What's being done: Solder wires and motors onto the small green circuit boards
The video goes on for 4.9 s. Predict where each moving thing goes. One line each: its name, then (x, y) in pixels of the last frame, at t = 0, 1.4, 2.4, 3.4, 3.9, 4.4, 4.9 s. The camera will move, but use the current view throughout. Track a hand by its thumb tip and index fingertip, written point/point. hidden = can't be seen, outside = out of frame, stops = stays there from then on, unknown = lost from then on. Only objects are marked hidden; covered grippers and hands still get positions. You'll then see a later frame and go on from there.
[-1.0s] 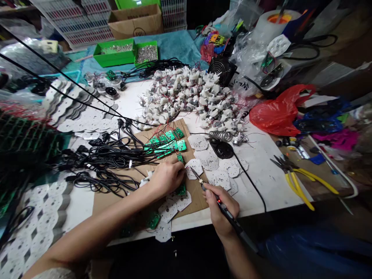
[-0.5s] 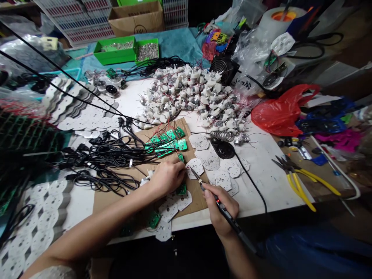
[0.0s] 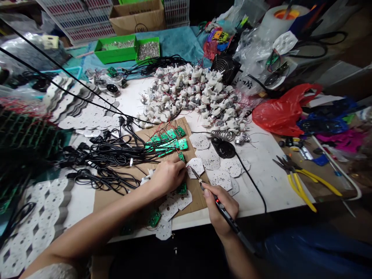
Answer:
soldering iron: (223, 208) (225, 208) (229, 208) (235, 212) (269, 196) (252, 181) (248, 180)
small green circuit board: (181, 156) (181, 156) (181, 156) (181, 159) (180, 167) (179, 175) (179, 174)
left hand: (183, 168)/(182, 173) (186, 170)/(185, 171) (186, 170)/(184, 171) (172, 161)/(174, 165) (181, 153)/(175, 161) (185, 164)/(184, 164) (189, 160)/(189, 159)
right hand: (209, 190)/(202, 185) (211, 190)/(205, 185) (216, 192)/(210, 185) (222, 194)/(216, 187) (253, 174)/(246, 167) (239, 160)/(233, 156) (236, 159)/(231, 155)

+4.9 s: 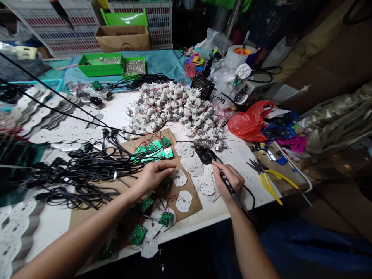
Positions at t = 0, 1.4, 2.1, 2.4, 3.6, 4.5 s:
soldering iron: (227, 183) (203, 219) (195, 224) (205, 221) (202, 217) (209, 216)
left hand: (175, 169)/(176, 168) (166, 180)/(166, 184) (166, 180)/(166, 185) (166, 180)/(166, 184) (168, 176)/(169, 180) (169, 176)/(170, 179)
right hand: (216, 165)/(212, 162) (190, 202)/(183, 197) (185, 205)/(178, 201) (193, 203)/(186, 199) (189, 200)/(183, 196) (197, 201)/(191, 195)

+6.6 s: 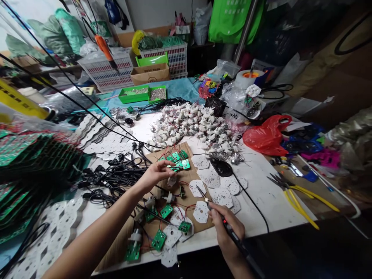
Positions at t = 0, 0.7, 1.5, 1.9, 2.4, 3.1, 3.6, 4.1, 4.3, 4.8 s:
soldering iron: (227, 226) (230, 228) (211, 203) (209, 204) (222, 223) (224, 231) stops
left hand: (176, 173)/(175, 167) (187, 183)/(186, 186) (191, 186)/(189, 193) (192, 191)/(191, 194) (191, 187)/(190, 189) stops
right hand: (215, 211)/(210, 205) (217, 210)/(210, 204) (199, 189)/(198, 180) (199, 190)/(195, 180) (209, 208)/(207, 198) (210, 214)/(205, 208) (210, 215)/(204, 209) (212, 213)/(207, 207) (210, 213)/(205, 207) (209, 214)/(204, 208)

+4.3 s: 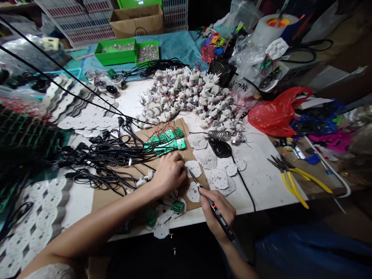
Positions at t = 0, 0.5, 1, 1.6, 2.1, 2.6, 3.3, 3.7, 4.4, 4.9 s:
soldering iron: (217, 212) (215, 213) (224, 214) (223, 214) (204, 197) (195, 191) (195, 188) (223, 195) (255, 179) (249, 181)
white octagonal LED plate: (193, 169) (193, 169) (193, 169) (190, 182) (186, 190) (186, 199) stops
small green circuit board: hidden hidden hidden hidden hidden hidden hidden hidden (158, 149) (160, 160)
left hand: (183, 170)/(183, 172) (183, 169)/(183, 172) (183, 167)/(183, 171) (180, 161)/(177, 164) (182, 176)/(184, 174) (172, 184)/(170, 190) (150, 165)/(153, 163) (149, 161)/(150, 164) (149, 156)/(151, 159) (157, 157)/(154, 159)
right hand: (204, 196)/(199, 190) (202, 196)/(197, 191) (212, 198)/(207, 192) (210, 196)/(208, 187) (200, 185)/(193, 174) (192, 181)/(182, 170) (187, 176)/(185, 166) (211, 179)/(212, 172) (241, 164)/(235, 161) (237, 164)/(232, 162)

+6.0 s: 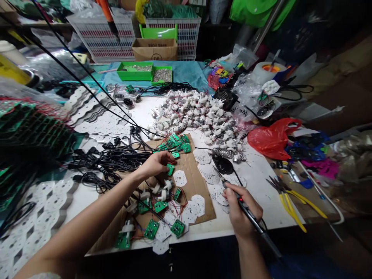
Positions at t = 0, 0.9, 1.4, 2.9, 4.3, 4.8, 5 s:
soldering iron: (244, 206) (223, 209) (220, 208) (209, 205) (215, 206) (219, 210) (219, 209)
white octagonal LED plate: (180, 178) (180, 178) (185, 176) (188, 179) stops
left hand: (169, 171)/(172, 162) (171, 177)/(168, 180) (176, 173)/(175, 176) (176, 171)/(177, 174) (180, 170)/(181, 171) (182, 172)/(181, 174) (182, 174)/(181, 176)
right hand: (229, 188)/(225, 183) (208, 193)/(204, 190) (205, 193)/(201, 189) (197, 192)/(193, 186) (203, 190)/(199, 185) (207, 193)/(203, 187) (207, 193)/(204, 187)

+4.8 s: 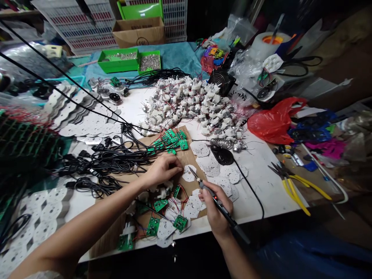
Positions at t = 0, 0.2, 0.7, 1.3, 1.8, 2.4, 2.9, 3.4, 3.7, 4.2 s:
soldering iron: (220, 205) (220, 203) (215, 205) (212, 205) (214, 204) stops
right hand: (206, 188)/(202, 181) (207, 188)/(203, 182) (201, 190)/(197, 183) (198, 191)/(194, 184) (200, 190)/(196, 183) stops

